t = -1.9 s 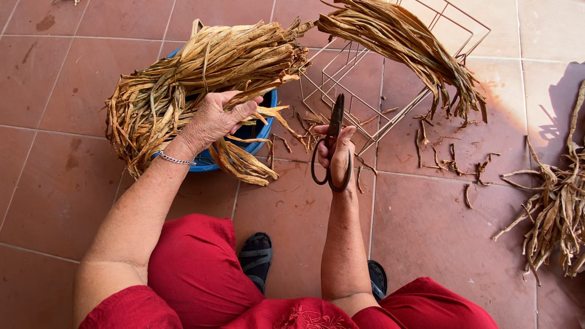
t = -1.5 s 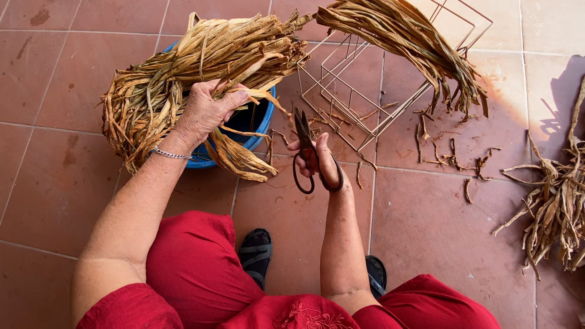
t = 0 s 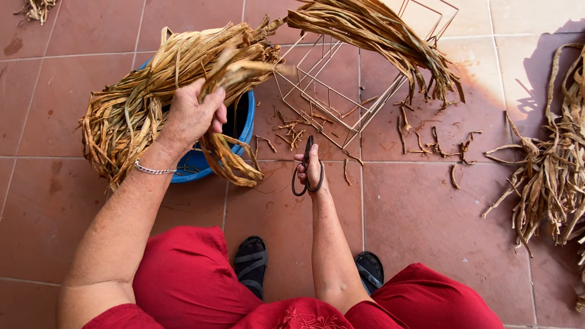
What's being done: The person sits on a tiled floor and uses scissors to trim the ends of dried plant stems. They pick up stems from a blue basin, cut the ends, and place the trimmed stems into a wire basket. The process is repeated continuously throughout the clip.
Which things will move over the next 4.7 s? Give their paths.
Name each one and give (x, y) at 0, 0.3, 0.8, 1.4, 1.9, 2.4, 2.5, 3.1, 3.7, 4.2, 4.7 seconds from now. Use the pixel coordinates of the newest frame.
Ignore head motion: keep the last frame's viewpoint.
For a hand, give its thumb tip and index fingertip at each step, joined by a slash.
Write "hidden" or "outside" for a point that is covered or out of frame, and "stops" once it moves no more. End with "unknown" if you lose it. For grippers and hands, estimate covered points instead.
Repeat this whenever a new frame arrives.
black metal scissors: (306, 166) (304, 166) (293, 175) (294, 193) (287, 174) (301, 165) (303, 166) (322, 181) (311, 170) (294, 156) (305, 159)
small bunch of dried stems: (212, 102) (226, 73) (344, 66) (450, 59) hidden hidden hidden hidden hidden hidden hidden
small bunch of dried stems: hidden hidden hidden hidden hidden hidden hidden hidden (197, 49) (197, 82) (206, 72)
left hand: (223, 91)/(227, 93) outside/(217, 12) unknown
right hand: (317, 140)/(294, 156) (313, 142)/(292, 157) (300, 150)/(280, 167) (293, 155)/(273, 170) (280, 160)/(276, 171) (288, 163)/(295, 162) (291, 164)/(297, 163) (308, 178)/(315, 174) (298, 167)/(301, 166) (282, 149)/(284, 152) (293, 152)/(296, 155)

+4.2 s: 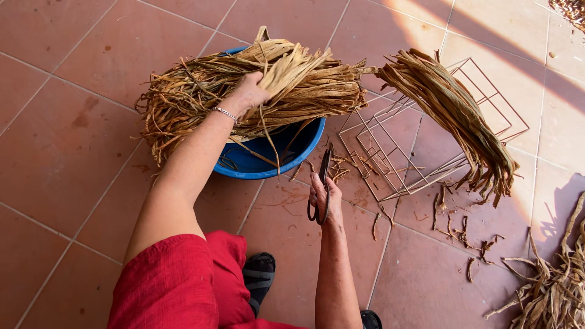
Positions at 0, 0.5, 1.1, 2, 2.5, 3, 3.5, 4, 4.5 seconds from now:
small bunch of dried stems: (265, 82) (277, 78) (262, 63) (284, 169) (278, 180) (289, 171) (299, 171) (308, 167) (303, 164)
left hand: (274, 99)/(272, 89) (307, 90)/(269, 72) (280, 56)/(274, 46) (293, 181)/(304, 170) (262, 210)/(256, 202) (300, 142)/(300, 143) (307, 172)/(304, 172) (321, 170)/(319, 161) (310, 150)/(307, 151)
right hand: (315, 175)/(313, 178) (324, 182)/(322, 185) (319, 180)/(319, 184) (324, 171)/(322, 162) (306, 176)/(306, 178) (300, 178)/(305, 168) (301, 175)/(309, 168) (299, 175)/(304, 170) (320, 174)/(321, 164)

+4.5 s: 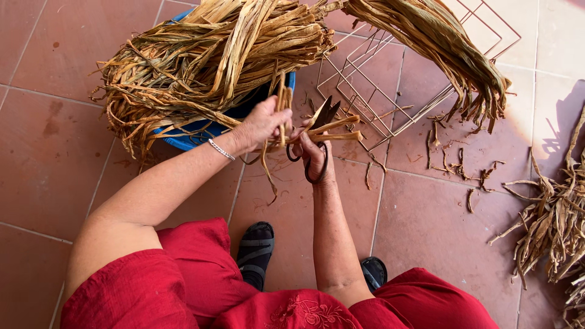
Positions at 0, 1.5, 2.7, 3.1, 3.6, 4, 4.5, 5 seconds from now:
black metal scissors: (315, 137) (327, 135) (337, 138) (301, 153) (315, 133) (324, 127) (335, 132) (364, 135)
small bunch of dried stems: (285, 128) (283, 106) (251, 87) (200, 103) (73, 28) (245, 65) (281, 99) (256, 70)
left hand: (289, 112)/(287, 113) (302, 107)/(300, 99) (228, 48)/(245, 57) (168, 38)/(181, 45) (96, 33)/(88, 39) (272, 65)/(263, 63) (313, 103)/(312, 96) (285, 80)/(281, 71)
right hand: (304, 134)/(303, 125) (312, 124)/(316, 119) (312, 144)/(320, 131) (283, 171)/(282, 147) (302, 123)/(301, 118) (310, 122)/(316, 99) (326, 126)/(326, 111) (384, 124)/(353, 113)

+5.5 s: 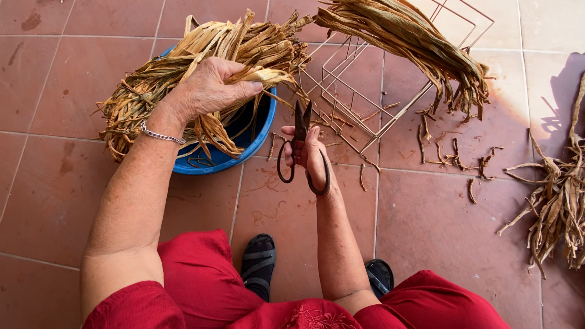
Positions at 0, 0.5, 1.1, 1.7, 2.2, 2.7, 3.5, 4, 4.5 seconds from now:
black metal scissors: (301, 146) (305, 143) (308, 142) (310, 144) (310, 141) (322, 144) (290, 156) (295, 150) (310, 155)
small bunch of dried stems: (229, 90) (234, 96) (235, 98) (234, 98) (233, 102) (215, 80) (213, 82) (204, 86) (182, 75)
left hand: (259, 90)/(260, 81) (262, 98)/(263, 97) (258, 105)/(263, 99) (257, 105)/(263, 100) (255, 112)/(260, 104) (238, 73)/(242, 74) (240, 73)/(244, 74) (233, 80)/(239, 79) (207, 64)/(211, 67)
right hand: (319, 127)/(285, 131) (313, 129)/(293, 124) (317, 132)/(294, 126) (320, 131)/(297, 134) (313, 133)/(297, 126) (343, 131)/(310, 129) (307, 136)/(278, 152) (321, 134)/(281, 138) (333, 137)/(299, 143)

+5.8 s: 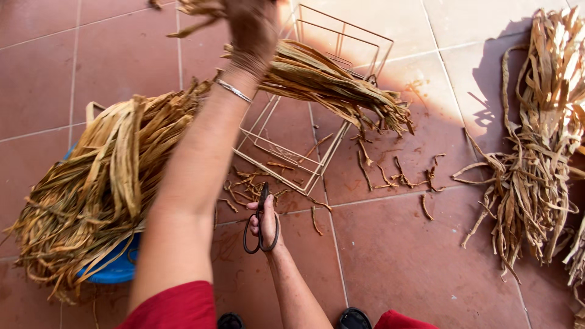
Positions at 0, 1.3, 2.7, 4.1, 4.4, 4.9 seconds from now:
black metal scissors: (261, 217) (263, 218) (268, 206) (258, 191) (254, 182) (273, 178)
small bunch of dried stems: hidden hidden hidden (158, 135) (204, 167) (232, 187)
right hand: (272, 191)/(248, 204) (272, 199)/(251, 210) (250, 205)/(259, 201) (246, 181)/(244, 178) (252, 176)/(244, 165) (266, 177)/(264, 156)

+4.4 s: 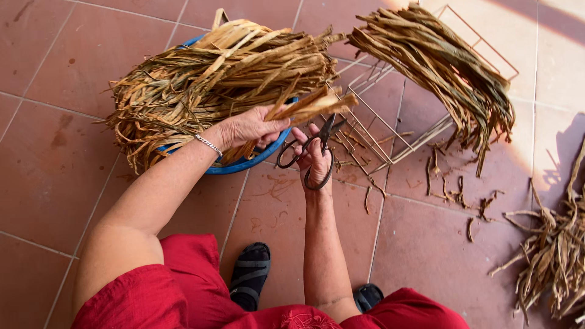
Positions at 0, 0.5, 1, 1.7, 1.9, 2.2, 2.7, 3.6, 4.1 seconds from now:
black metal scissors: (316, 148) (337, 152) (338, 154) (337, 151) (334, 150) (329, 149) (334, 152) (329, 152) (354, 152)
small bunch of dried stems: (288, 113) (296, 143) (303, 143) (306, 138) (305, 132) (301, 131) (306, 136) (303, 135) (307, 142)
left hand: (288, 122)/(291, 124) (293, 145)/(293, 149) (303, 161)/(309, 142) (316, 145)/(318, 139) (314, 139)/(316, 133) (313, 139)/(320, 134) (316, 144)/(322, 137) (314, 147)/(320, 135) (315, 161)/(321, 146)
right hand: (319, 141)/(313, 129) (333, 147)/(336, 129) (325, 144)/(332, 132) (328, 140)/(332, 134) (323, 141)/(327, 134) (317, 140)/(320, 133) (322, 143)/(326, 138) (316, 155)/(334, 125) (340, 142)/(351, 130)

